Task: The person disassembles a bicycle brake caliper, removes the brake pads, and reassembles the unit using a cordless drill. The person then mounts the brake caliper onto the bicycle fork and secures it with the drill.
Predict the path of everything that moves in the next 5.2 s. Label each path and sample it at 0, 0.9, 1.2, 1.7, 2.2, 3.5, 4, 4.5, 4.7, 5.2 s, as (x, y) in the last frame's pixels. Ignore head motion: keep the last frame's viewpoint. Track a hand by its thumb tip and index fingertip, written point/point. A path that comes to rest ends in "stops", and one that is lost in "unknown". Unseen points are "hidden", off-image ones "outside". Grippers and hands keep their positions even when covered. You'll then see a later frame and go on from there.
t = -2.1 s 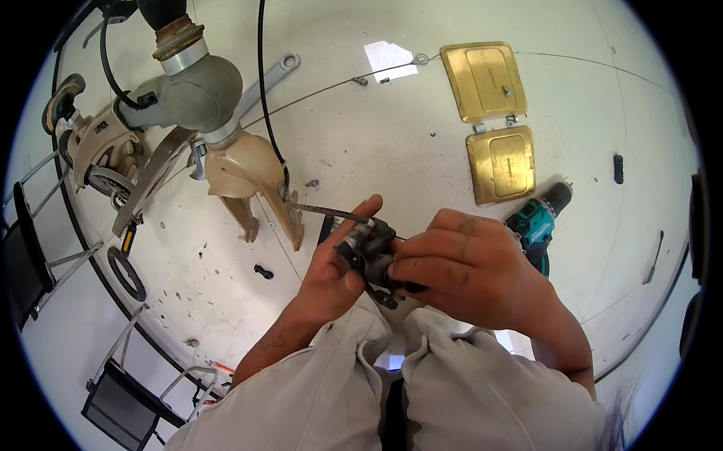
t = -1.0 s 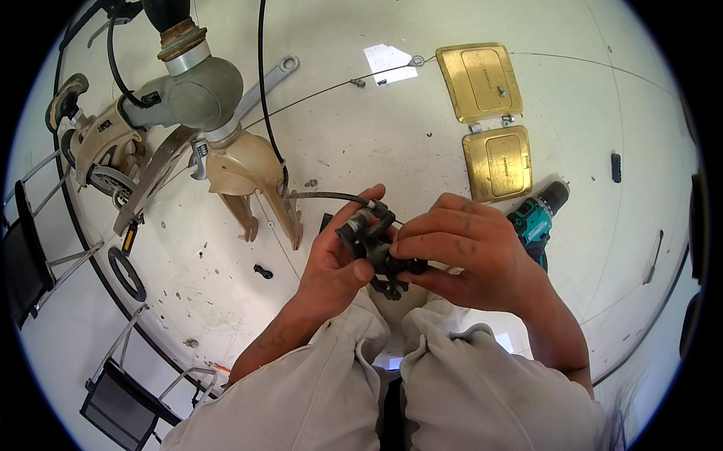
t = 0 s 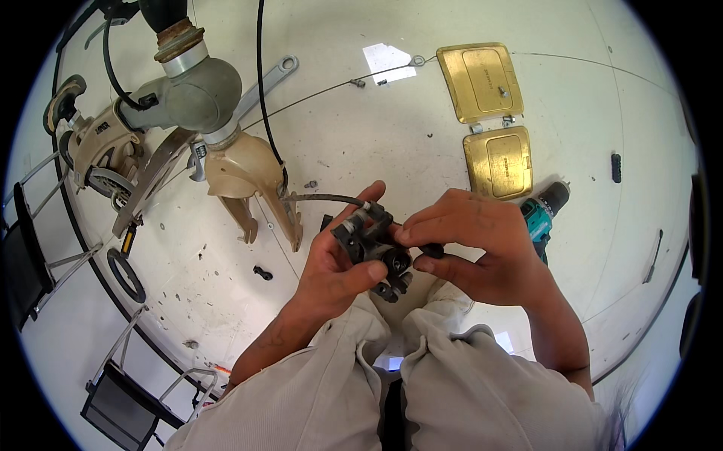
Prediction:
small black caliper lever arm: (429, 249) (417, 259) (410, 266) (414, 271) (422, 214) (408, 215) (418, 205) (419, 207) (409, 219) (403, 233)
left hand: (380, 268)/(374, 190) (376, 270)/(368, 188) (385, 277)/(369, 187) (370, 286)/(367, 188) (385, 265)/(365, 185) (387, 250)/(367, 189) (382, 248)/(382, 206) (380, 249)/(382, 202) (383, 250)/(386, 209) (385, 250)/(387, 214)
right hand: (418, 273)/(406, 244) (416, 279)/(406, 252) (411, 283)/(399, 255) (411, 280)/(397, 259) (433, 230)/(414, 192) (423, 239)/(398, 199) (447, 202)/(401, 182) (446, 205)/(402, 187) (429, 234)/(399, 198) (410, 268)/(387, 220)

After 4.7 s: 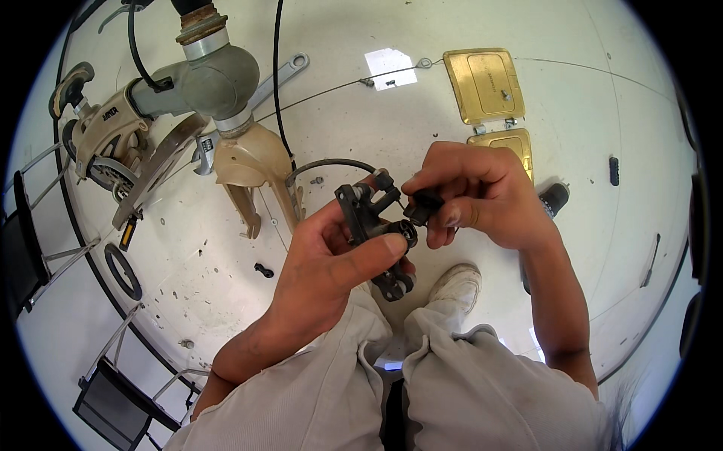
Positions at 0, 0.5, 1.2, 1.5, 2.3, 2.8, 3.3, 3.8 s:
small black caliper lever arm: (423, 206) (416, 221) (412, 230) (407, 232) (415, 227) (411, 238) stops
left hand: (397, 236)/(397, 199) (399, 235)/(398, 204) (400, 236)/(399, 209) (396, 240)/(392, 195) (397, 245)/(384, 187) (395, 245)/(382, 188) (391, 245)/(382, 182) (389, 244)/(379, 180)
right hand: (443, 219)/(412, 187) (422, 256)/(401, 207) (423, 249)/(401, 215) stops

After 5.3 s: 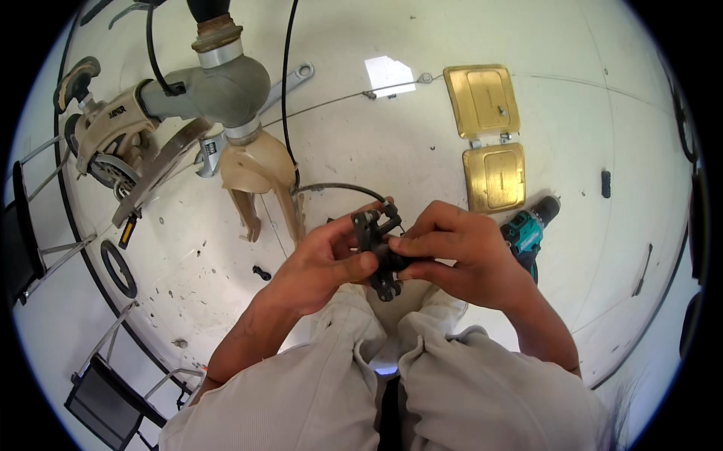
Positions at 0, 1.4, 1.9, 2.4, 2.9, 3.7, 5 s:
black brake caliper with cable: (377, 247) (377, 246) (378, 247) (375, 246) (375, 243) (392, 199) (393, 158)
small black caliper lever arm: (396, 258) (386, 247) (386, 248) (384, 248) (384, 243) (400, 202) (400, 167)
left hand: (373, 261)/(385, 212) (382, 283)/(381, 235) (385, 281)/(388, 236) (385, 288)/(388, 238) (386, 279)/(386, 235) (402, 221)/(402, 190) (384, 171)/(387, 167)
right hand: (409, 281)/(395, 251) (385, 278)/(381, 254) (385, 284)/(377, 260) (388, 282)/(380, 262) (396, 276)/(386, 256) (406, 233)/(399, 211) (403, 181)/(395, 158)

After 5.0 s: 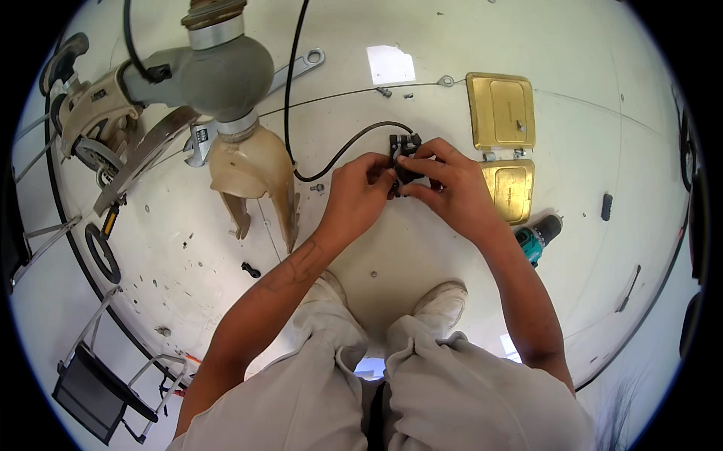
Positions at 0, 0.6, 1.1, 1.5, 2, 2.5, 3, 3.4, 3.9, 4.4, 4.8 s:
small black caliper lever arm: (409, 173) (406, 169) (411, 169) (414, 169) (418, 169) (419, 168) stops
small metal screw: (374, 274) (374, 274) (374, 274) (374, 274) (374, 274) (374, 274) (374, 274) (391, 238) (418, 179) (410, 174) (411, 177)
left hand: (389, 173)/(392, 168) (391, 174)/(396, 169) (400, 174)/(399, 168) (394, 182)/(404, 164) (397, 177)/(406, 163) (398, 182)/(404, 165) (396, 181)/(404, 164) (403, 181)/(408, 165) (403, 184)/(407, 165) stops
right hand: (411, 187)/(404, 162) (411, 183)/(410, 172) (412, 181)/(406, 164) (410, 180)/(416, 136) (417, 182)/(418, 143) (424, 164)/(421, 141) (419, 175)/(418, 159) (384, 284)/(381, 277) (422, 191)/(426, 177) (416, 191)/(415, 181) (416, 189)/(417, 180)

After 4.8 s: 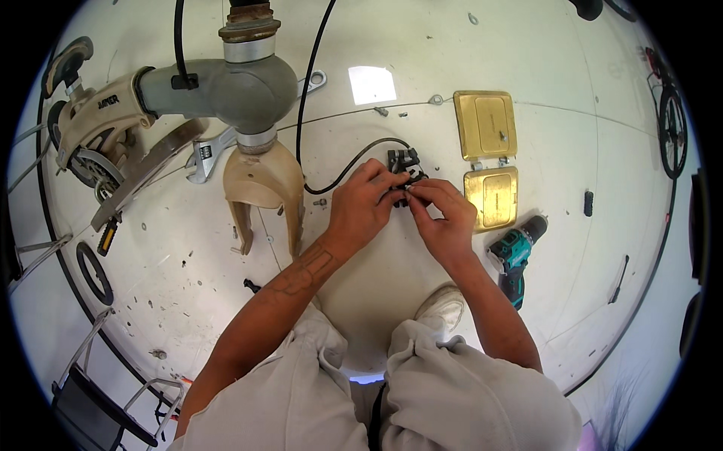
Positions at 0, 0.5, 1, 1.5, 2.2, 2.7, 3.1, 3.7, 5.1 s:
teal and black cordless drill: (513, 250) (513, 250) (513, 250) (513, 250) (513, 250) (518, 245) (540, 226) (551, 276) (481, 231)
right hand: (413, 199)/(414, 190) (416, 200)/(415, 191) (413, 203)/(411, 190) (412, 197)/(414, 188) (434, 236)/(451, 223) (508, 273)/(528, 253) (508, 255)/(508, 243) (496, 303)/(505, 265) (463, 272)/(458, 236)

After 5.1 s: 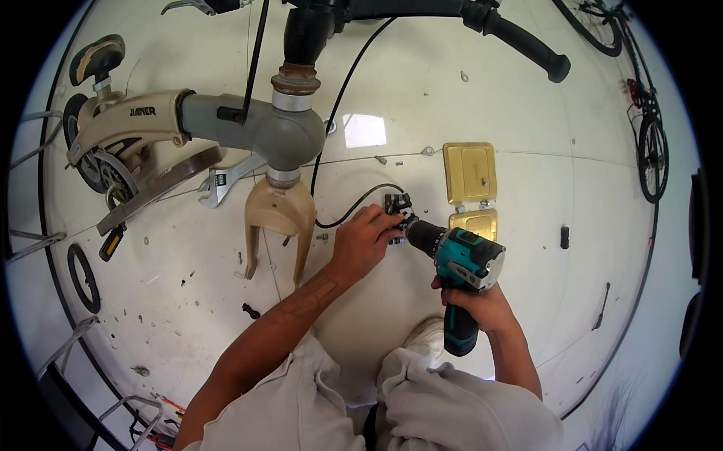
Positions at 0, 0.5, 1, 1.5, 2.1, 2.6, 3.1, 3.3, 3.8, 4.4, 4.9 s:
black brake caliper with cable: (398, 215) (399, 212) (412, 211) (412, 213) (412, 212) (414, 214) (414, 214) (413, 213) (411, 217) (361, 277) (332, 297)
teal and black cordless drill: (463, 262) (452, 252) (459, 252) (456, 252) (456, 252) (457, 255) (459, 256) (459, 256) (458, 258) (403, 308) (398, 339)
left hand: (396, 235)/(399, 218) (398, 234)/(403, 220) (412, 236)/(416, 221) (412, 237)/(416, 221) (413, 235)/(415, 223) (414, 236)/(418, 222) (414, 238)/(419, 223) (414, 237)/(417, 220) (404, 242)/(400, 230) (345, 293)/(340, 262) (320, 322)/(314, 292)
right hand: (447, 298)/(442, 268) (448, 292)/(449, 263) (457, 294)/(455, 270) (455, 294)/(452, 269) (454, 296)/(452, 273) (453, 296)/(452, 273) (452, 295)/(450, 275) (452, 296)/(451, 275) (451, 296)/(449, 276) (419, 337)/(417, 314) (424, 335)/(387, 305)

